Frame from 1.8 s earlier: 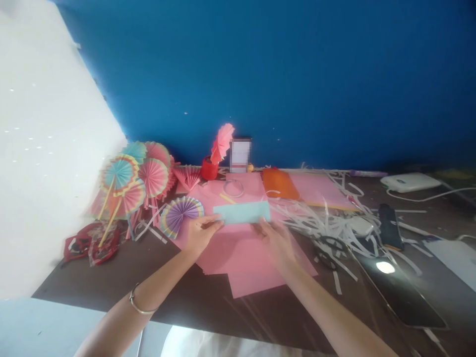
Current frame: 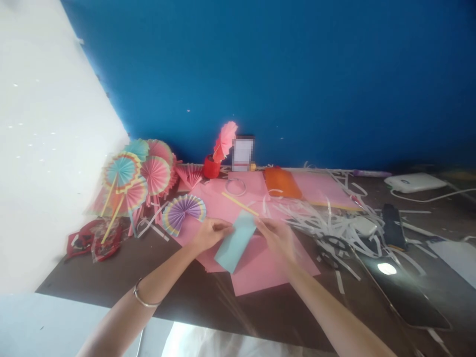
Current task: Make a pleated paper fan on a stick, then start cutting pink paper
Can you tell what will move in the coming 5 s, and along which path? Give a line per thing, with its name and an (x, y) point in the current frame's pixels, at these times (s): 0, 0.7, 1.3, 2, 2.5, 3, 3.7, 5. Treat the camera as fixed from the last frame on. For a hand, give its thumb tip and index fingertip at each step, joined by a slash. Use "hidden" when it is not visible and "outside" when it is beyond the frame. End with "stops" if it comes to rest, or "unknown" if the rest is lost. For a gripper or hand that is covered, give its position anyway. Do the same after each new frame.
light blue paper: (237, 241) (238, 242) (238, 237) (235, 225) (231, 216) (232, 216) (228, 216) (240, 214)
left hand: (236, 229)/(235, 230) (236, 231)/(235, 232) (233, 225)/(231, 226) (228, 220)/(227, 220) (222, 214)/(222, 214) (221, 215)/(220, 214) (218, 213)/(219, 212) (216, 222)/(219, 214)
right hand: (255, 218)/(251, 224) (254, 219)/(251, 227) (247, 224)/(250, 233) (241, 228)/(244, 234) (245, 225)/(244, 231) (248, 226)/(246, 232) (250, 227)/(243, 224) (264, 224)/(260, 215)

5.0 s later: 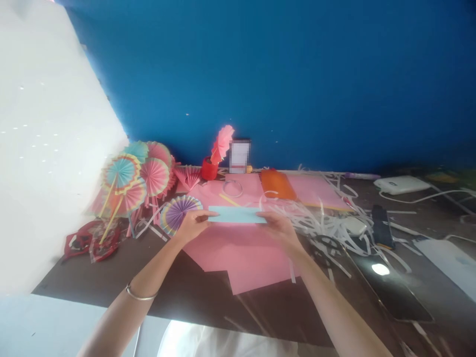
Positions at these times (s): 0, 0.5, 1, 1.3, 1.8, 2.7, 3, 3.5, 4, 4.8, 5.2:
light blue paper: (237, 214) (235, 213) (238, 217) (238, 218) (237, 225) stops
left hand: (214, 222)/(217, 215) (217, 218)/(212, 228) (220, 216)/(209, 214) (220, 218)/(219, 214) (227, 225)/(226, 225) (228, 229)/(229, 231) stops
right hand: (260, 225)/(256, 215) (256, 219)/(256, 219) (257, 218)/(261, 220) (258, 217)/(258, 215) (254, 220)/(254, 218) (254, 220)/(254, 220) (254, 220)/(256, 216) (244, 224)/(245, 225) (247, 221)/(247, 224) (254, 217)/(249, 223) (256, 217)/(251, 223)

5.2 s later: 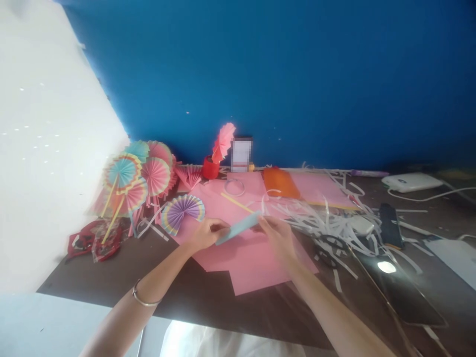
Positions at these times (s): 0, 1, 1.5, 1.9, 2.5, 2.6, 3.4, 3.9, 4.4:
light blue paper: (240, 227) (240, 233) (241, 225) (243, 223) (238, 219) (239, 218) (223, 222) stops
left hand: (230, 230)/(230, 234) (228, 236)/(229, 238) (232, 229)/(235, 231) (234, 228)/(235, 232) (234, 228)/(236, 230) (234, 227)/(235, 231) (230, 223)/(230, 224) (214, 209)/(220, 208) (206, 203)/(212, 202)
right hand: (258, 217)/(253, 222) (258, 218)/(257, 220) (244, 225)/(244, 231) (243, 226)/(243, 231) (240, 228)/(244, 238) (241, 228)/(244, 237) (238, 232)/(238, 240) (241, 233)/(243, 244) (244, 231)/(245, 240)

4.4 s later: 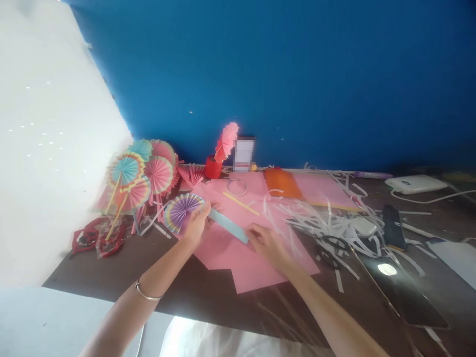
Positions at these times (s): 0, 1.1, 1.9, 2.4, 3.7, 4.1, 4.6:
light blue paper: (227, 224) (239, 224) (240, 224) (241, 228) stops
left hand: (209, 202)/(215, 202) (228, 222)/(223, 209) (229, 224)/(231, 222) (231, 231)/(233, 233) (227, 222)/(231, 221) (229, 221)/(229, 231) (228, 224)/(227, 232)
right hand: (246, 231)/(247, 240) (249, 225)/(249, 226) (249, 228)/(252, 234) (252, 230)/(256, 239) (252, 226)/(247, 227) stops

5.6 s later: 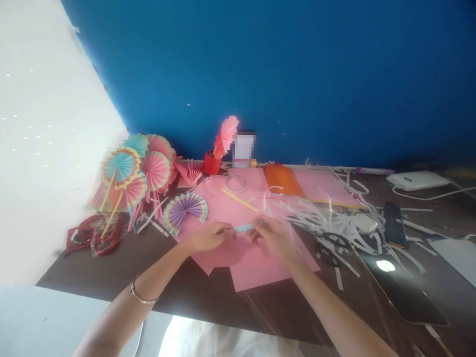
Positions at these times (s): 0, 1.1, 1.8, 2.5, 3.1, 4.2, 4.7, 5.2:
light blue paper: (239, 229) (239, 233) (238, 234) (231, 248) (230, 225) (225, 222) (226, 219) (229, 220)
left hand: (235, 231)/(233, 240) (240, 234)/(233, 246) (242, 236)/(231, 247) (245, 240)/(242, 255) (230, 216)/(240, 221) (236, 227)/(233, 226) (221, 209)/(227, 212) (213, 202)/(221, 206)
right hand: (251, 217)/(251, 226) (250, 228)/(249, 227) (250, 222)/(250, 229) (244, 229)/(248, 243) (241, 235)/(240, 227) (239, 228)/(240, 234) (242, 228)/(241, 232) (246, 227)/(246, 235)

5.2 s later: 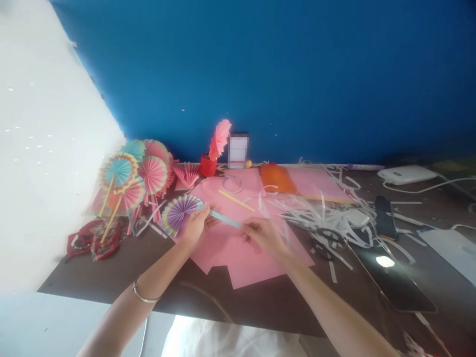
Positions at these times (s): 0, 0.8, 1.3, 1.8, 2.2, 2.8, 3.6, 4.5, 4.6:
light blue paper: (225, 219) (233, 220) (233, 222) (234, 220) (232, 222) (234, 228) (229, 227) stops
left hand: (209, 203)/(217, 206) (220, 218)/(222, 213) (225, 224)/(226, 215) (219, 214)/(221, 205) (223, 217)/(224, 210) (221, 231)/(231, 232) (217, 227)/(216, 232) (214, 226)/(212, 230) (213, 226)/(212, 230)
right hand: (241, 226)/(242, 233) (249, 221)/(247, 219) (248, 219)/(248, 216) (254, 215)/(252, 212) (248, 227)/(240, 229) (243, 231)/(238, 234) (240, 227)/(241, 232) (235, 224)/(240, 230) (235, 224)/(240, 230)

